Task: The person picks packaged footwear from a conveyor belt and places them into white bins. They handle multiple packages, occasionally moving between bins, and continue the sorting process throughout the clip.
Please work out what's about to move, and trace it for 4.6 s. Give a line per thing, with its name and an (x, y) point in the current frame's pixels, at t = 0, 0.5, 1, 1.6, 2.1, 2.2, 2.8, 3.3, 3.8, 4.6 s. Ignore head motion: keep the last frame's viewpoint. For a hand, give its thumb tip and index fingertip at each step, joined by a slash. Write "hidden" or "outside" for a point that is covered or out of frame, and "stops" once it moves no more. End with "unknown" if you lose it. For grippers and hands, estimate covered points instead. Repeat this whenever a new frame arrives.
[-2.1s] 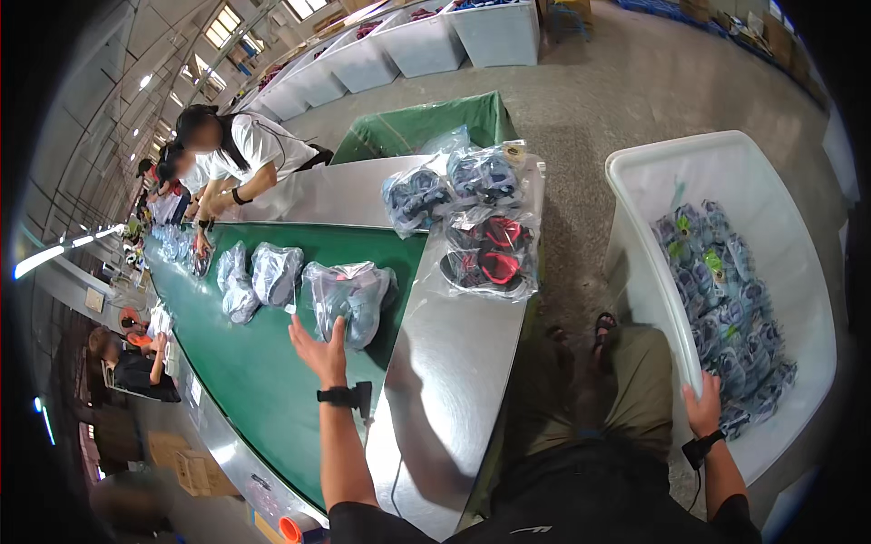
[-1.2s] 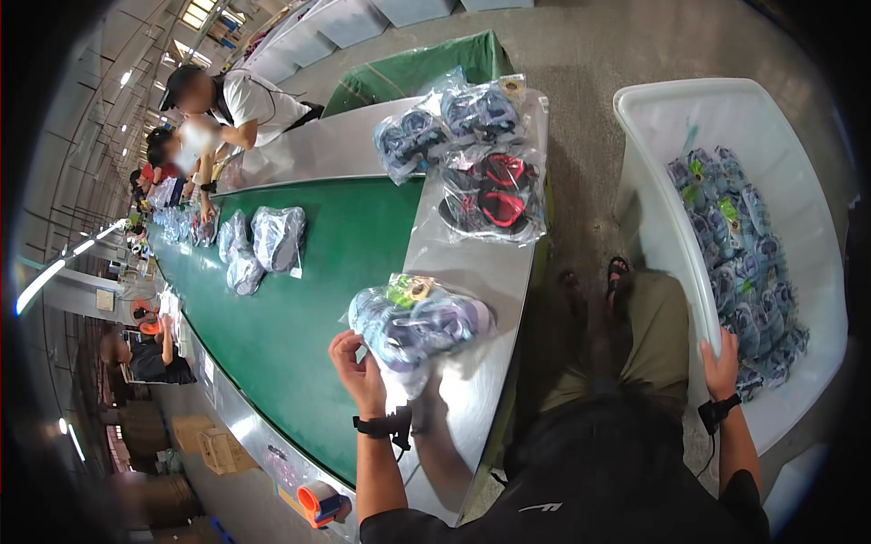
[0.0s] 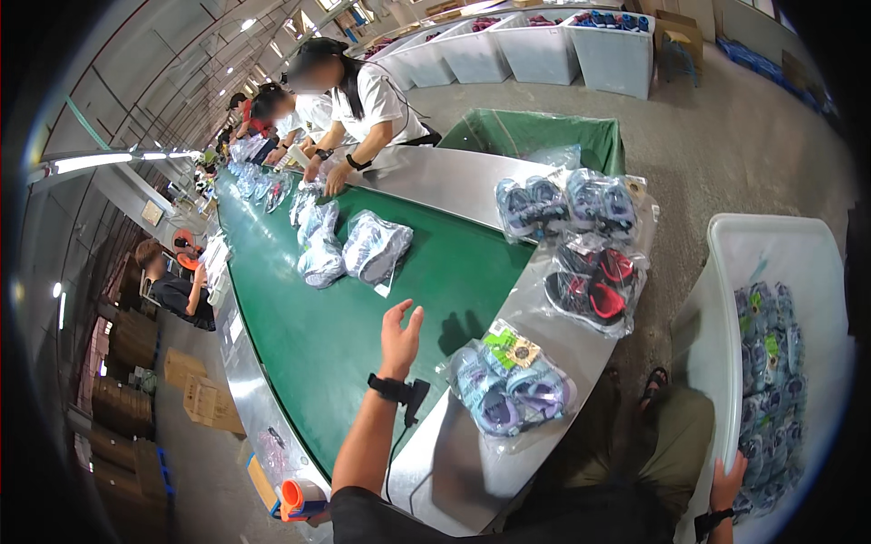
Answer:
bagged blue and purple sandals: (377, 249) (379, 244) (402, 292) (415, 289) (400, 301) (406, 305) (609, 407) (702, 456) (787, 450) (791, 436)
left hand: (418, 311)/(409, 303) (399, 273)/(374, 258) (366, 319)/(385, 317) (386, 294)/(394, 302) (358, 324)/(372, 306) (362, 327)/(376, 307) (541, 385)/(556, 368) (645, 428)/(659, 422) (653, 436)/(658, 435) (620, 438)/(624, 437)
right hand: (722, 465)/(736, 452) (722, 472)/(738, 459) (720, 470)/(738, 456) (720, 466)/(734, 454) (719, 464)/(733, 450) (718, 465)/(733, 450) (735, 462)/(752, 426) (668, 513)/(717, 455) (744, 490)/(779, 458) (775, 460)/(796, 445)

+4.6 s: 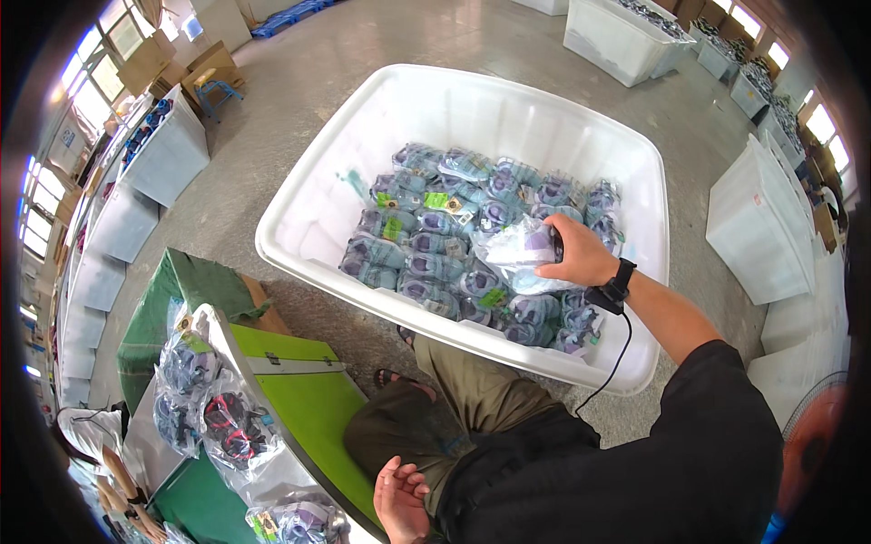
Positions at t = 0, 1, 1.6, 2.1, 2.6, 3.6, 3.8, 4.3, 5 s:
bagged blue and purple sandals: (299, 524) (299, 524) (337, 518) (339, 525) (340, 525) (372, 514) (371, 515) (355, 514) (276, 494)
bagged blue and purple sandals: (521, 250) (413, 149) stops
left hand: (384, 476)/(394, 459) outside outside outside outside (431, 543)/outside (428, 543)/(364, 543) outside/(328, 530) outside
right hand: (543, 271)/(548, 228) (412, 291)/(382, 271) (344, 484)/(332, 481) (357, 499)/(336, 487) (366, 508)/(339, 488) (365, 471)/(351, 464) (367, 468)/(350, 462) (351, 466)/(340, 451) (379, 420)/(372, 410)

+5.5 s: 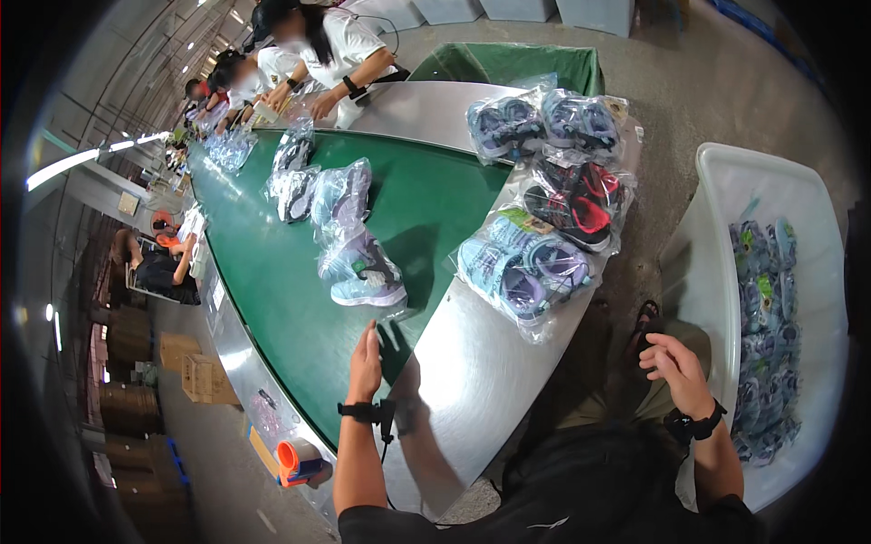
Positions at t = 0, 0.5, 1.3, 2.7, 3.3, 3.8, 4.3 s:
bagged blue and purple sandals: (362, 273) (379, 250) (365, 361) (697, 361) (754, 324) hidden hidden
left hand: (375, 333)/(371, 320) (367, 272)/(358, 259) (335, 389)/(350, 371) (655, 346)/(667, 346) (626, 386)/(636, 368) (457, 367)/(460, 347) (389, 271)/(378, 262)
right hand: (660, 354)/(650, 339) (660, 361)/(651, 345) (641, 371)/(635, 355) (717, 409)/(743, 368) (762, 364)/(779, 321) (739, 329)/(752, 297) (726, 356)/(739, 329)

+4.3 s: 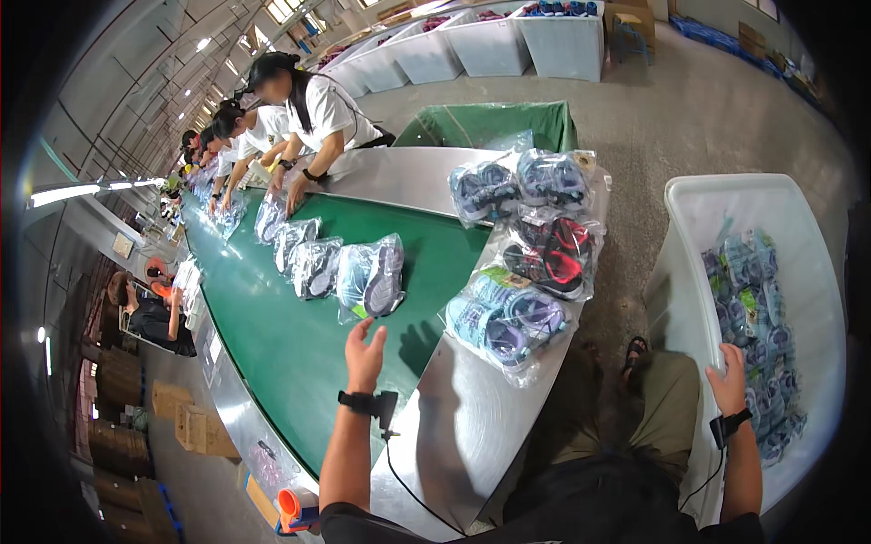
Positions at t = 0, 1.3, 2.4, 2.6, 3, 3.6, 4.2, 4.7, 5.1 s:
bagged blue and purple sandals: (370, 277) (424, 352) (545, 378) (593, 395) (638, 401) (708, 410) hidden hidden hidden
bagged black and red sandals: (316, 268) (316, 268) (316, 268) (316, 268) (316, 268) (316, 268) (316, 268) (316, 268) (353, 282)
left hand: (383, 329)/(371, 321) (369, 375)/(377, 366) (511, 445)/(454, 386) (563, 461)/(500, 402) (597, 455)/(551, 394) (637, 427)/(644, 408) (549, 442)/(549, 416) (429, 358)/(419, 339) (374, 297)/(351, 284)
right hand: (713, 374)/(723, 346) (722, 360)/(724, 353) (627, 424)/(622, 381) (613, 441)/(617, 380) (649, 435)/(673, 374) (694, 449)/(714, 397) (738, 322)/(749, 296) (710, 371)/(723, 346) (713, 367)/(720, 352)

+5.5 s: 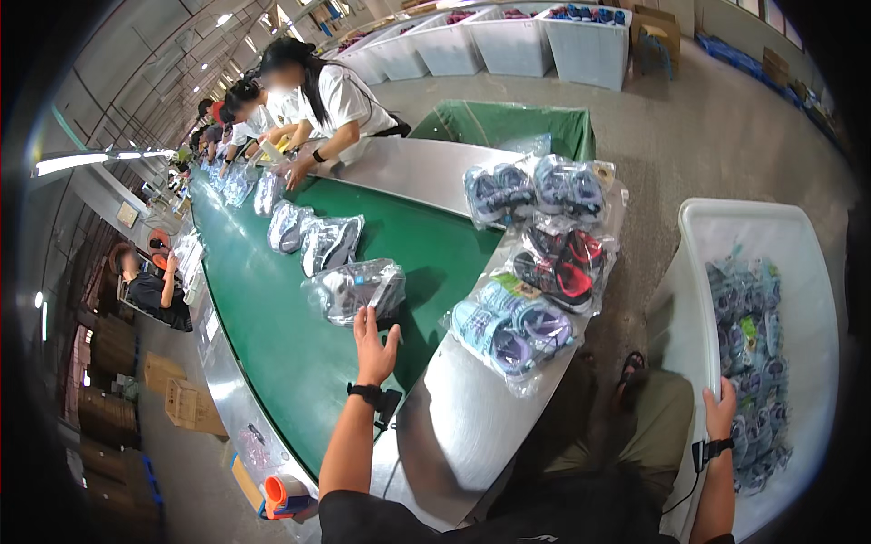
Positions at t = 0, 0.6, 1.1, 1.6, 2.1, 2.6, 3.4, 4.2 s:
bagged black and red sandals: (357, 291) (391, 345) (386, 361) (461, 412) stops
bagged black and red sandals: (331, 242) (331, 242) (331, 242) (331, 242) (345, 252) (379, 283) (376, 342) (441, 395)
bagged black and red sandals: (559, 265) (559, 265) (559, 265) (559, 265) (559, 265) (559, 265) (558, 262) (629, 297)
left hand: (391, 330)/(369, 308) (366, 348)/(348, 353) (354, 380)/(372, 366) (358, 350)/(355, 340) (372, 273)/(346, 259) (330, 296)/(359, 297) (330, 356)/(351, 341) (389, 399)/(402, 394)
right hand: (709, 393)/(717, 380) (709, 391)/(717, 379) (678, 336)/(686, 305) (652, 356)/(660, 326) (684, 374)/(694, 350) (664, 367)/(672, 340) (579, 253)/(591, 241) (633, 320)/(637, 299)

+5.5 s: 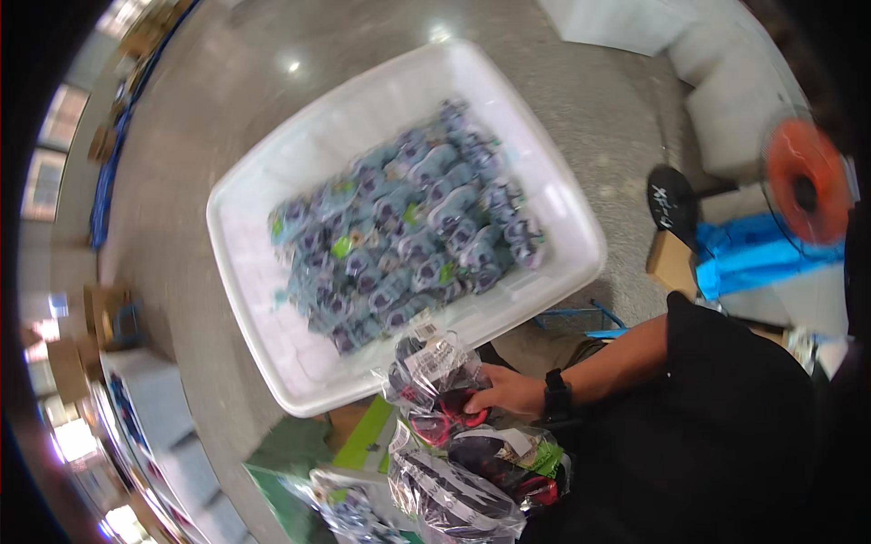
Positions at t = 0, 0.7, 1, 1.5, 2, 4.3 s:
bagged black and red sandals: (514, 462) (527, 411) (570, 366) (656, 249) (608, 99) outside
bagged black and red sandals: (452, 499) (507, 408) (589, 344) (690, 164) (604, 5) outside
bagged black and red sandals: (435, 384) (622, 271) (672, 231) (701, 140) (626, 31) outside
left hand: (402, 435)/(416, 417) (477, 339)/(501, 328) (544, 272)/(561, 268) (628, 137)/(635, 147) (556, 9)/(569, 22) outside
right hand: (466, 410)/(444, 381) (632, 343)/(620, 296) (681, 274)/(665, 247) (718, 161)/(703, 153) (635, 35)/(626, 41) outside

